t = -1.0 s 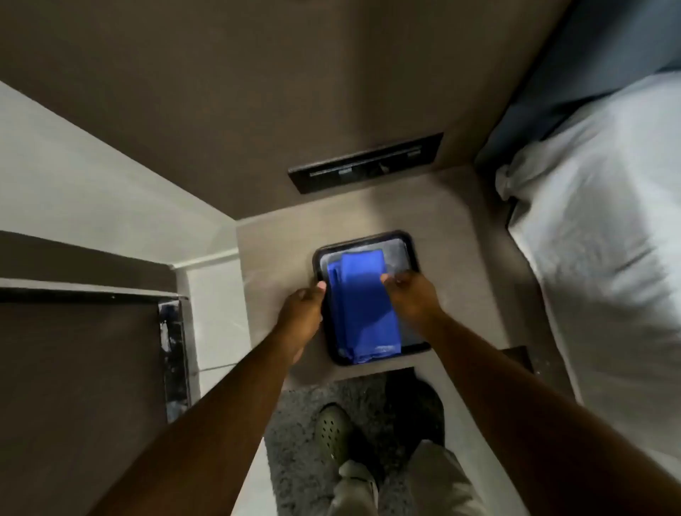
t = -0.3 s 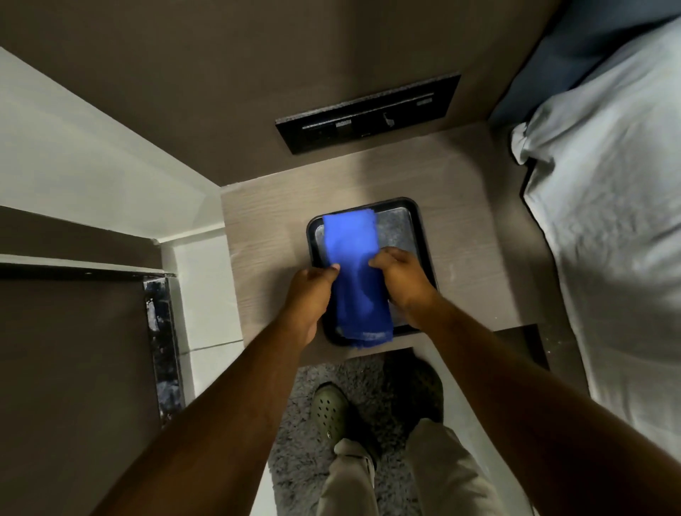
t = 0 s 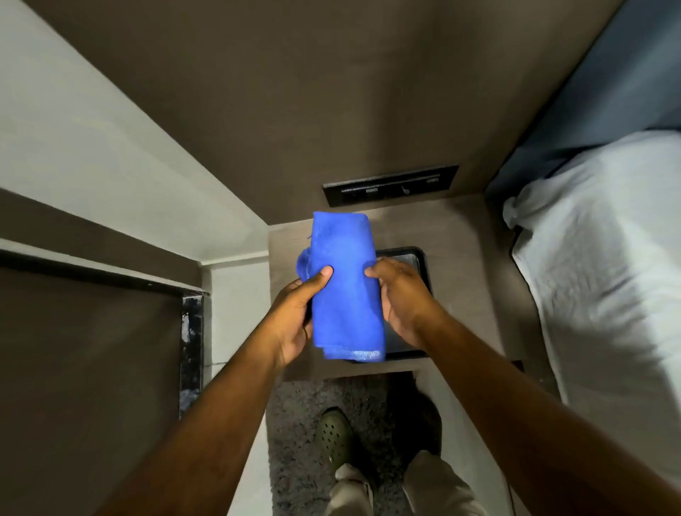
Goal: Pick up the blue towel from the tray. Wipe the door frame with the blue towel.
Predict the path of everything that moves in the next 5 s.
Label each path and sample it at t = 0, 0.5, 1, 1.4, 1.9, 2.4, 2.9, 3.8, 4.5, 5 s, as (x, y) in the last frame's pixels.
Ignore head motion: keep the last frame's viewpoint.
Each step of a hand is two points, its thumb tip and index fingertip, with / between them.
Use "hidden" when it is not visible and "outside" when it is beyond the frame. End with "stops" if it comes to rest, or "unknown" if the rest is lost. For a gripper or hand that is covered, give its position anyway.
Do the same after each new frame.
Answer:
folded blue towel: (346, 285) outside hidden hidden hidden hidden hidden hidden hidden hidden
left hand: (332, 270)/(343, 273) outside unknown
right hand: (362, 274)/(357, 271) outside unknown

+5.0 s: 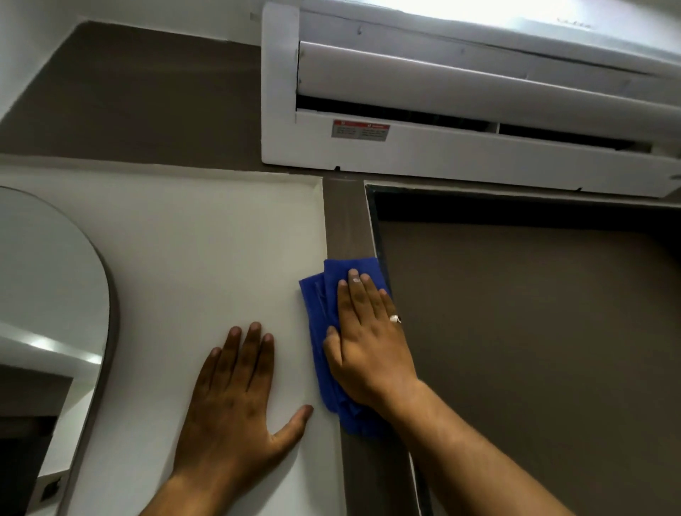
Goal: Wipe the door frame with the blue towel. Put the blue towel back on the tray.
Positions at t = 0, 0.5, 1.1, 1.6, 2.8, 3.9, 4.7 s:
folded blue towel: (347, 344) (343, 320) (344, 302) (364, 416) outside hidden hidden
left hand: (306, 407)/(263, 337) (304, 409)/(262, 336) (302, 411)/(261, 342) (292, 480)/(250, 410) outside unknown
right hand: (330, 325)/(344, 273) (330, 307)/(341, 262) (327, 291)/(343, 247) (347, 397)/(362, 337) outside unknown

